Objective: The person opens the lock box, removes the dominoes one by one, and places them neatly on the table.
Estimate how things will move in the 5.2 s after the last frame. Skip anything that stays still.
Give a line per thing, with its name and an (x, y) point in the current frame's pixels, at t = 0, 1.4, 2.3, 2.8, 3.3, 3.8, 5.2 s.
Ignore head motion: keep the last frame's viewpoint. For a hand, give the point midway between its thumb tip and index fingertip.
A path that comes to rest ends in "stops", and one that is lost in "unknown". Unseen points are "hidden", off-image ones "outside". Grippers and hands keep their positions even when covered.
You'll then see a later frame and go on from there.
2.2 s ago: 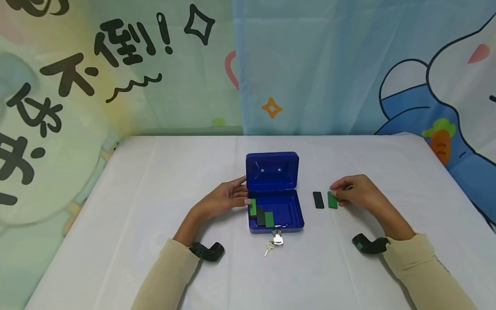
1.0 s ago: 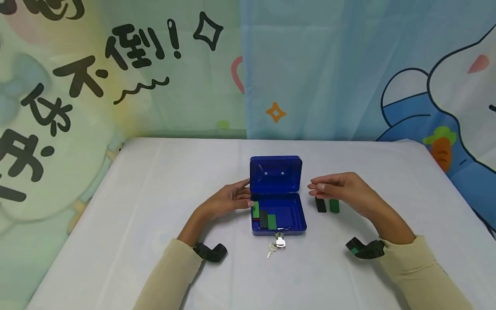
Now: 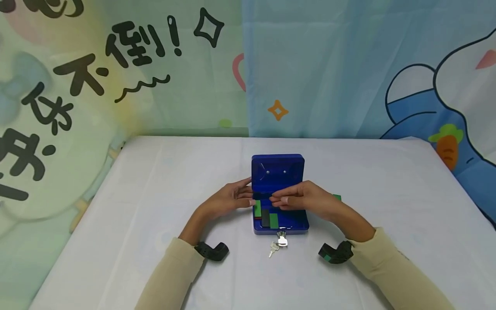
light green domino: (257, 208) (258, 220) (260, 222) (260, 222) (265, 220) (275, 207) (309, 199)
right hand: (286, 196) (270, 209) (269, 213) (269, 217) (271, 211) (281, 197) (317, 190)

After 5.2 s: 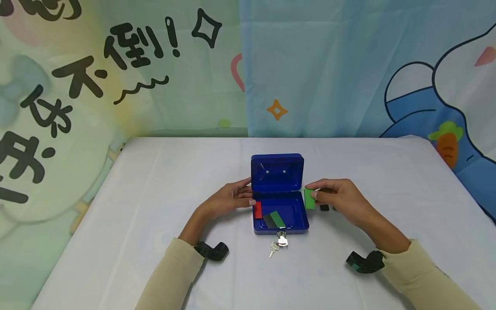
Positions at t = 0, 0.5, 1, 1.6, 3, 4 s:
light green domino: (309, 199) (323, 199) (338, 200) (351, 200) (354, 202) (354, 203)
right hand: (317, 189) (330, 189) (344, 190) (357, 190) (357, 194) (363, 191)

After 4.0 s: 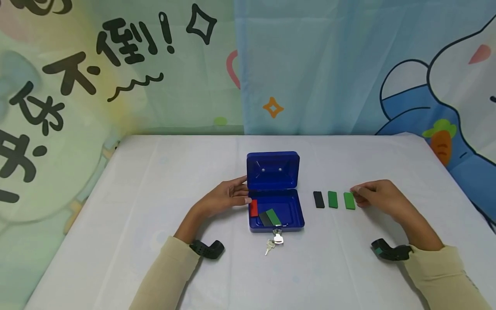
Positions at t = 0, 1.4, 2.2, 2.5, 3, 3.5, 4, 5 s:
right hand: (359, 188) (352, 181) (306, 183) (292, 186) (285, 191) (281, 193) (278, 201) (277, 217)

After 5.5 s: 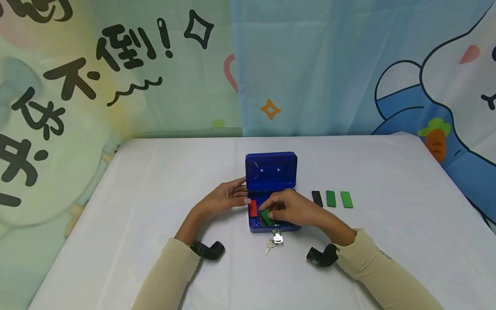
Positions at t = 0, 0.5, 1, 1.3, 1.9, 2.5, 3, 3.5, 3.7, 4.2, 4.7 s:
green domino: (268, 217) (273, 215) (282, 209) (288, 207) (298, 204) (310, 201) (327, 199) (347, 198) (353, 197) (360, 197) (367, 198)
right hand: (275, 211) (278, 207) (287, 200) (294, 198) (305, 196) (316, 192) (332, 190) (350, 190) (357, 188) (363, 188) (369, 190)

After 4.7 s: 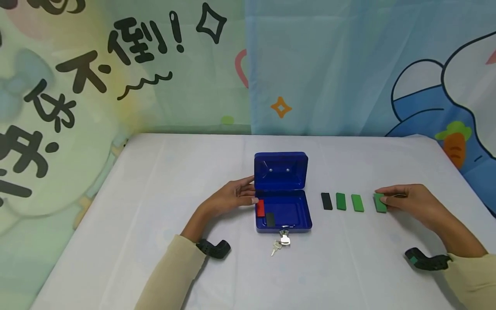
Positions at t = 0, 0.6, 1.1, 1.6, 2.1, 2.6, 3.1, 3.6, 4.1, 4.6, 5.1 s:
right hand: (382, 193) (385, 196) (386, 193) (379, 186) (363, 182) (350, 177) (329, 179) (315, 185) (297, 189) (283, 200) (281, 204)

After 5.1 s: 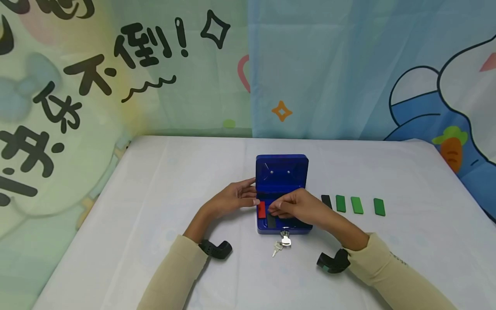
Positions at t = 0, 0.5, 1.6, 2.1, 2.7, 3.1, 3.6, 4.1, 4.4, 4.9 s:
black domino: (271, 220) (270, 213) (269, 219) (270, 219) (270, 219) (267, 219) (268, 220) (285, 206) (295, 205) (317, 202)
right hand: (282, 205) (280, 199) (278, 211) (278, 213) (278, 213) (275, 216) (276, 216) (289, 197) (298, 194) (321, 192)

